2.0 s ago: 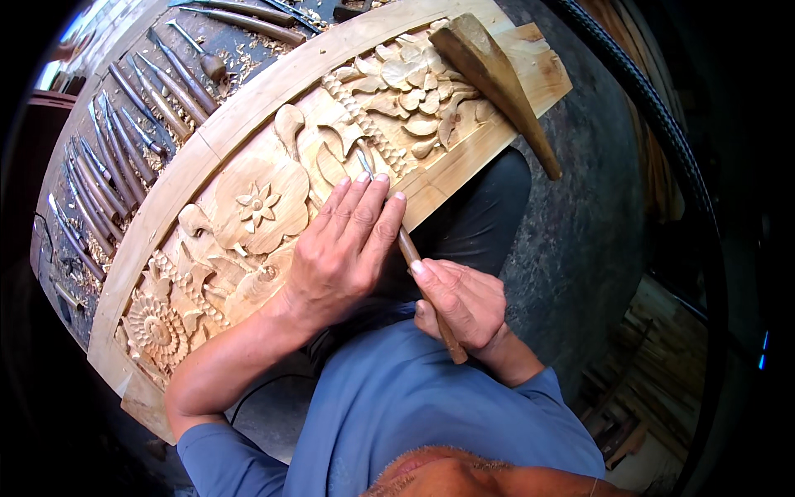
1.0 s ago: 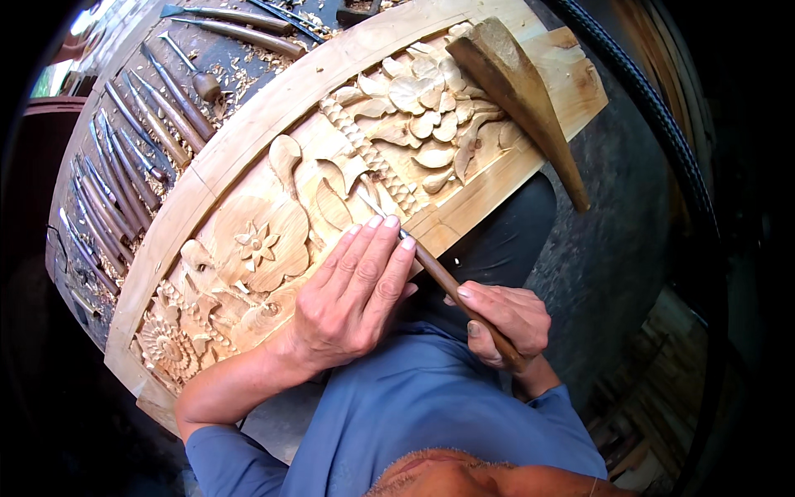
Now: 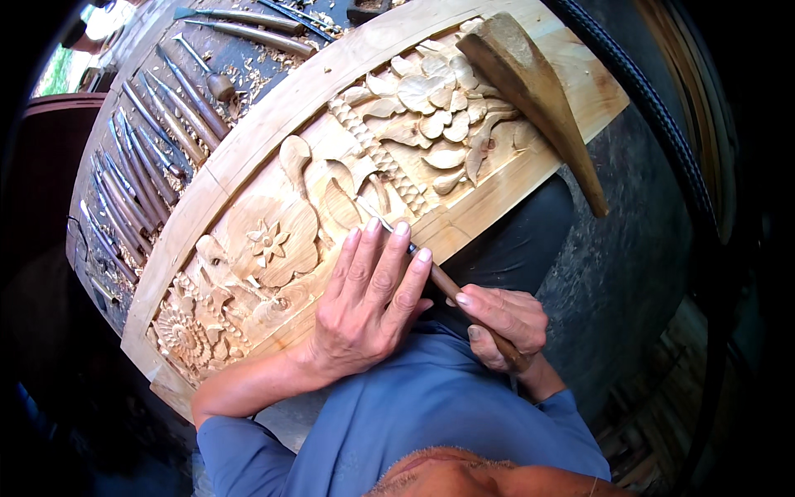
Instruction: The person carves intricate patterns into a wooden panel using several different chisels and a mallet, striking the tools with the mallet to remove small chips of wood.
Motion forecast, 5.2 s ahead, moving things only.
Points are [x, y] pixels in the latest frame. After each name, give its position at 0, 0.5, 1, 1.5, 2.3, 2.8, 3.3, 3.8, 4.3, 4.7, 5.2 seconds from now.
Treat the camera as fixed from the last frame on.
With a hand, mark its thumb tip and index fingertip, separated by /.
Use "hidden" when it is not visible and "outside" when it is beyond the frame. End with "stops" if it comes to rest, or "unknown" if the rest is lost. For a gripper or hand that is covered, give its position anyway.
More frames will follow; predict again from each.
long wooden-handled carving chisel: [441, 280] [442, 277] [446, 268] [440, 276] [421, 270] [423, 277] [423, 274] [423, 282] [424, 279] [423, 281] [421, 285]
left hand: [424, 298]/[425, 248] [424, 297]/[424, 247] [428, 295]/[426, 242] [428, 300]/[425, 245] [424, 293]/[431, 249] [428, 300]/[432, 261] [424, 301]/[431, 256] [426, 311]/[432, 265] stops
right hand: [468, 318]/[461, 295] [475, 322]/[464, 291] [479, 309]/[467, 285] [472, 316]/[462, 293] [452, 315]/[443, 290] [457, 326]/[448, 305] [451, 322]/[446, 300] [453, 330]/[447, 310] [458, 325]/[450, 304] [448, 326]/[444, 307] [449, 332]/[439, 311]

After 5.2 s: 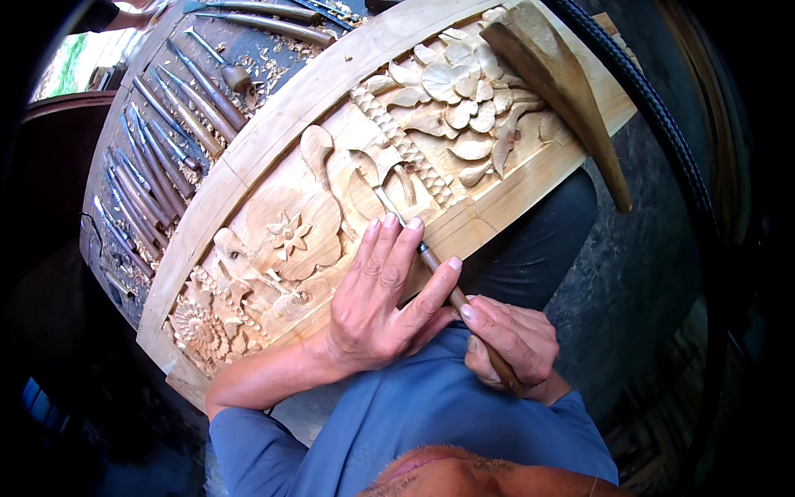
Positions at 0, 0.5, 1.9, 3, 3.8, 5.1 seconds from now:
right hand: [472, 327]/[464, 306] [464, 317]/[459, 295] [455, 312]/[452, 292] [464, 314]/[459, 298] [467, 322]/[459, 301] [461, 335]/[461, 307]

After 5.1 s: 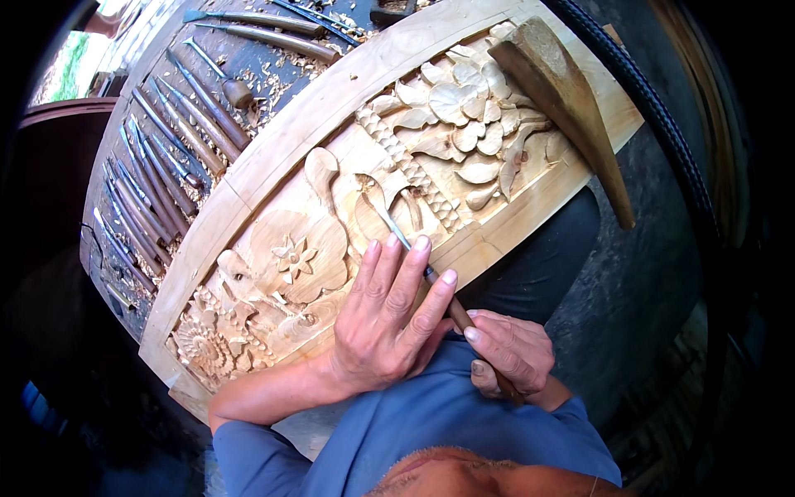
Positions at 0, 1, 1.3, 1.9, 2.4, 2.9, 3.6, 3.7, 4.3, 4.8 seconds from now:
long wooden-handled carving chisel: [446, 293] [440, 302] [438, 299] [442, 300] [432, 292] [447, 305] [447, 310] [447, 311] [441, 309] [430, 314]
left hand: [442, 318]/[450, 270] [437, 318]/[434, 264] [435, 313]/[433, 260] [446, 324]/[434, 262] [437, 312]/[426, 253] [444, 320]/[449, 279] [436, 326]/[436, 269] [439, 327]/[437, 269] [433, 329]/[433, 267] [420, 318]/[427, 266]
right hand: [465, 355]/[466, 329] [463, 344]/[459, 327] [459, 341]/[456, 324] [467, 342]/[461, 326] [448, 334]/[450, 316] [459, 352]/[467, 331] [457, 351]/[455, 331] [457, 353]/[454, 333] [453, 349]/[450, 332] [434, 353]/[437, 336]

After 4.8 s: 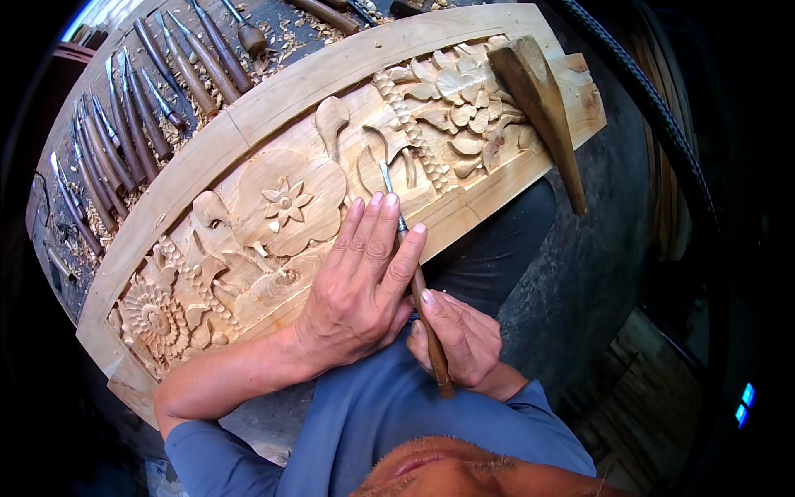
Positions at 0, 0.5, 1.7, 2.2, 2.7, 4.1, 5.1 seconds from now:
long wooden-handled carving chisel: [416, 275] [407, 269] [407, 273] [410, 276] [408, 274] [411, 256] [425, 250]
left hand: [399, 284]/[418, 224] [402, 283]/[410, 214] [402, 280]/[410, 213] [410, 287]/[412, 216] [410, 286]/[412, 214] [402, 280]/[411, 202] [414, 284]/[424, 204]
right hand: [418, 316]/[429, 291] [400, 309]/[415, 282] [398, 310]/[412, 282] [405, 314]/[419, 286] [402, 314]/[418, 283] [406, 295]/[419, 268] [426, 285]/[433, 263]

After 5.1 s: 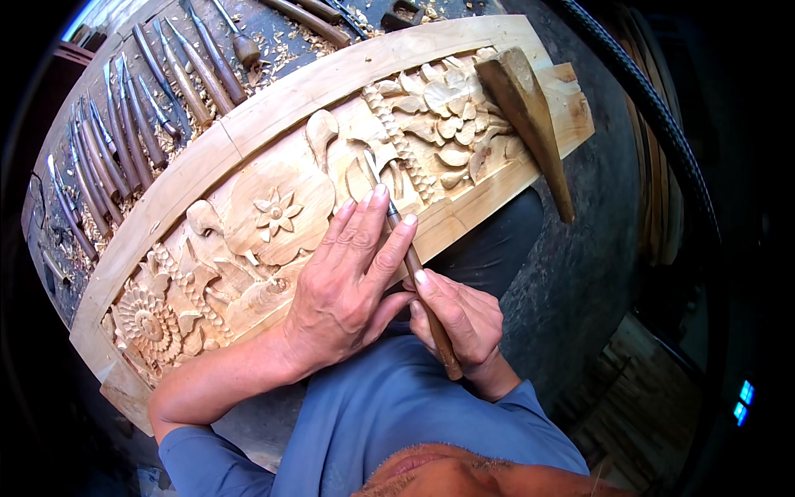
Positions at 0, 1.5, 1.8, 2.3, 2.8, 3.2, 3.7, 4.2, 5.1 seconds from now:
long wooden-handled carving chisel: [412, 260] [404, 262] [401, 273] [402, 272] [407, 284] [472, 268] [480, 206] [480, 207] [519, 198]
left hand: [402, 293]/[410, 215] [383, 271]/[402, 216] [382, 277]/[400, 224] [385, 274]/[407, 224] [388, 285]/[411, 234] [404, 304]/[426, 230] [411, 304]/[425, 203] [410, 301]/[420, 202] [394, 326]/[420, 305]
right hand: [413, 294]/[419, 272] [406, 306]/[413, 278] [397, 323]/[411, 292] [397, 312]/[409, 283] [400, 331]/[418, 299] [473, 310]/[504, 282] [497, 217]/[514, 202] [486, 212]/[502, 197] [550, 265]/[558, 223]

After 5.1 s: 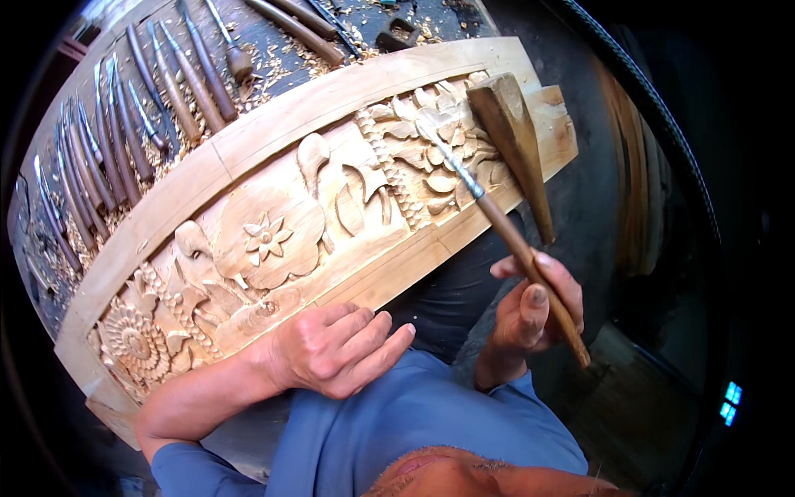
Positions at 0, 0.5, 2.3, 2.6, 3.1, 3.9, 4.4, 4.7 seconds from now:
long wooden-handled carving chisel: [506, 229] [466, 255] [426, 292] [419, 302] [409, 304] stops
left hand: [381, 347]/[406, 328] [391, 319]/[413, 240] [459, 387]/[492, 356] [418, 340]/[412, 275] [413, 347]/[394, 269] [408, 342]/[386, 269] stops
right hand: [533, 294]/[542, 253] [482, 293]/[492, 247] [439, 337]/[440, 313] [426, 340]/[430, 316] [420, 342]/[427, 317] [411, 341]/[421, 321] stops

